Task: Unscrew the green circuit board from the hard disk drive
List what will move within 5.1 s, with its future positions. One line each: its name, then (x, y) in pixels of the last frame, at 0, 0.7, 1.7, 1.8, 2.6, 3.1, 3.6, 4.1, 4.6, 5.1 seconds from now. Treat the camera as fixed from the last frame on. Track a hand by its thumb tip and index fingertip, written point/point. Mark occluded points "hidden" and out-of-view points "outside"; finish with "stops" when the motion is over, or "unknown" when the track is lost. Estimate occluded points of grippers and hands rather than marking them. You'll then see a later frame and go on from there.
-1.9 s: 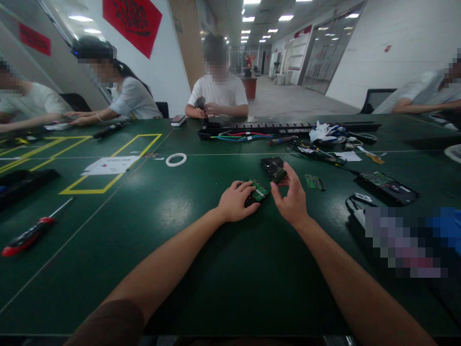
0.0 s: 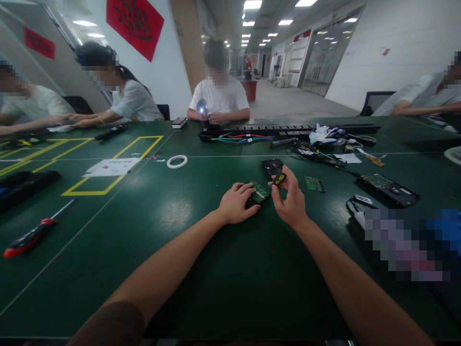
black and yellow screwdriver: (279, 180) (277, 179) (277, 180) (278, 180) (279, 179) (279, 171) (279, 172) (270, 168) (267, 169) (271, 173)
right hand: (273, 188)/(284, 166) (272, 188)/(283, 167) (273, 187)/(281, 168) (274, 187)/(283, 167) (276, 188)/(282, 166) (279, 176)/(274, 160) (277, 175)/(273, 170) (273, 171)/(269, 172) (269, 170)/(266, 172) (271, 174)/(269, 176)

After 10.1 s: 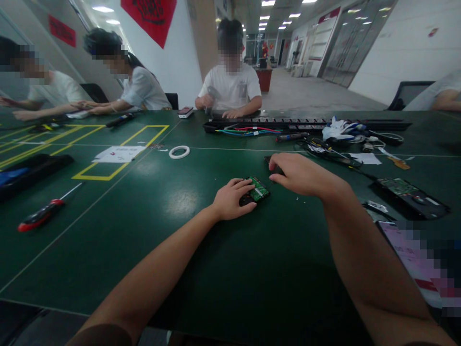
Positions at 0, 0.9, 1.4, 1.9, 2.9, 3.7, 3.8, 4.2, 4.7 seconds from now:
black and yellow screwdriver: (277, 171) (277, 172) (277, 171) (273, 165) (266, 161) (267, 161) (269, 161) (271, 160) (273, 162)
hard disk drive with green circuit board: (253, 191) (252, 192) (253, 192) (253, 192) (247, 197) (247, 199) (249, 199) stops
left hand: (254, 205)/(256, 186) (254, 205)/(256, 185) (254, 206)/(256, 186) (254, 205)/(256, 186) (254, 201)/(251, 186) (242, 222)/(251, 187) (247, 221)/(251, 187) (251, 219)/(252, 187) (251, 218)/(252, 186)
right hand: (274, 176)/(272, 172) (273, 178)/(272, 175) (273, 177)/(275, 173) (267, 173)/(268, 166) (263, 167)/(266, 146) (264, 169)/(268, 151) (266, 168)/(270, 150) (267, 167)/(271, 148) (266, 169)/(275, 148)

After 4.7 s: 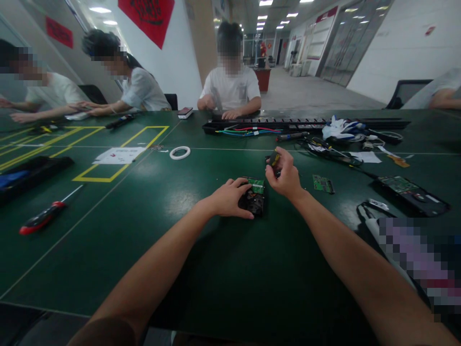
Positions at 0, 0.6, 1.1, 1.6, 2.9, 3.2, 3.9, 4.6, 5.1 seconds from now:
black and yellow screwdriver: (274, 161) (275, 162) (274, 162) (270, 161) (266, 160) stops
left hand: (253, 218)/(253, 186) (253, 218)/(253, 185) (253, 218)/(253, 186) (252, 213)/(252, 186) (270, 157)/(272, 153) (270, 157)/(272, 152) (269, 157)/(271, 152) (264, 157)/(270, 151) (270, 158)/(275, 153)
right hand: (267, 169)/(276, 148) (268, 171)/(279, 148) (268, 172)/(277, 149) (266, 170)/(276, 147) (257, 182)/(267, 170) (257, 183)/(267, 175) (225, 210)/(240, 183) (233, 212)/(238, 185) (232, 212)/(235, 189)

